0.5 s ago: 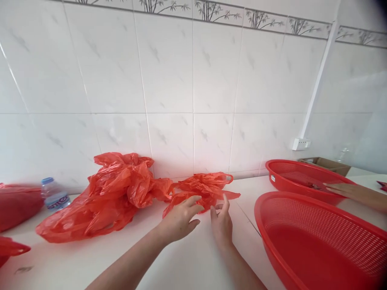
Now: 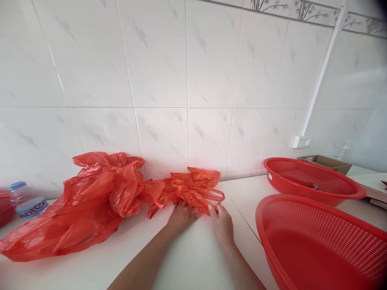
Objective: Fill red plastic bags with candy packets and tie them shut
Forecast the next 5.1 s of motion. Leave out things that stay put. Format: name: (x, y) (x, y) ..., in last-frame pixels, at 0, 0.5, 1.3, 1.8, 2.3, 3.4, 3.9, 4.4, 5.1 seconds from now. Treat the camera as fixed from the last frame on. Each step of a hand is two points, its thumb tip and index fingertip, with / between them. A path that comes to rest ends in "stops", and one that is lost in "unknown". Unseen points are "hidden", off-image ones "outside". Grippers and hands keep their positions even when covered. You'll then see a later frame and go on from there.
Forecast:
red plastic bag: (195, 194) (196, 226) (185, 247) (175, 244) (185, 259) (173, 268) (173, 273) (172, 277) (170, 286)
right hand: (211, 205)/(213, 215) (217, 217)/(212, 217) (227, 226)/(230, 217) (228, 220)/(237, 211) unknown

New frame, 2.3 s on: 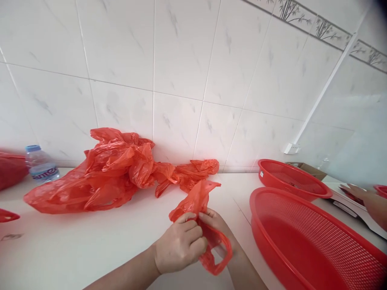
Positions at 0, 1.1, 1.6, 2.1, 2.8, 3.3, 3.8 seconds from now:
red plastic bag: (201, 219) (190, 225) (186, 230) (183, 235) (184, 240) (181, 232) (176, 229)
left hand: (202, 240)/(202, 246) (175, 236)/(184, 237) unknown

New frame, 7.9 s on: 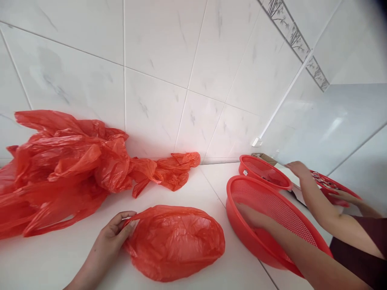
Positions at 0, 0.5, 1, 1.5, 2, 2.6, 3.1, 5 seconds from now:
red plastic bag: (175, 242) (178, 241) (173, 240) (178, 234) (163, 216) (151, 222) (164, 235) (176, 232)
bunch of candy packets: hidden (249, 190) (168, 231) (172, 229) hidden hidden (146, 226) hidden
left hand: (139, 220)/(138, 216) (138, 219)/(136, 215) (137, 222)/(135, 214) (134, 218)/(132, 206) (108, 172)/(99, 156) (96, 193)/(100, 165) (126, 196)/(123, 203) unknown

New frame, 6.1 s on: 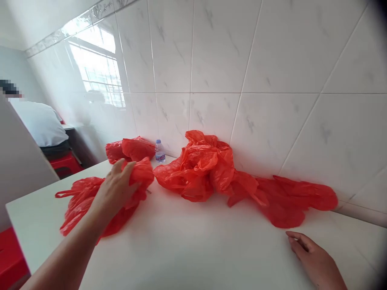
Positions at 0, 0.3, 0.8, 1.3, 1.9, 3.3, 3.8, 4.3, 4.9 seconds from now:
red plastic bag: (138, 179) (157, 185) stops
red plastic bag: (283, 203) (283, 203) (264, 218) (268, 230) (276, 227) (321, 261) (295, 274) (281, 281) (282, 284)
left hand: (135, 180)/(141, 169) (152, 195)/(156, 185) (228, 244)/(243, 225) (245, 254)/(261, 252) (231, 227)/(239, 231) (247, 240)/(244, 244) unknown
right hand: (290, 239)/(287, 236) (291, 237)/(287, 233) (273, 245)/(269, 241) (302, 248)/(303, 249) (292, 254)/(292, 257) unknown

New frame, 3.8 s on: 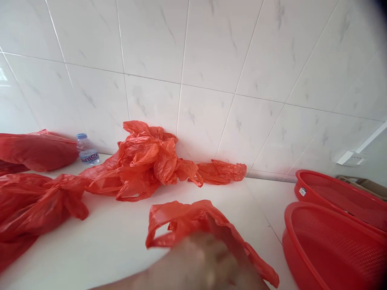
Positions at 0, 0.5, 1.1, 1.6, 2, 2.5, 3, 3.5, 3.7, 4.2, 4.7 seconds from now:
red plastic bag: (206, 234) (202, 244) (204, 246) (210, 244) (218, 244) (209, 249) (203, 245) (199, 240) stops

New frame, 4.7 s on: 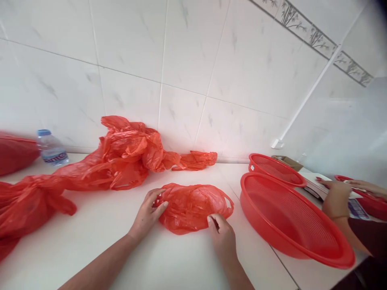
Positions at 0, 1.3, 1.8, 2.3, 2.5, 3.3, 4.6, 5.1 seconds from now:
left hand: (167, 201)/(168, 191) (166, 205)/(167, 193) (165, 207)/(166, 193) (164, 204)/(165, 187) (162, 208)/(166, 186) (159, 205)/(166, 188) (182, 223)/(181, 204) (179, 206)/(185, 203)
right hand: (211, 219)/(209, 222) (203, 225)/(201, 227) (202, 227)/(201, 226) (203, 224)/(204, 219) (201, 217)/(200, 214) (187, 220)/(179, 202) (193, 212)/(190, 202) (189, 207)/(185, 199)

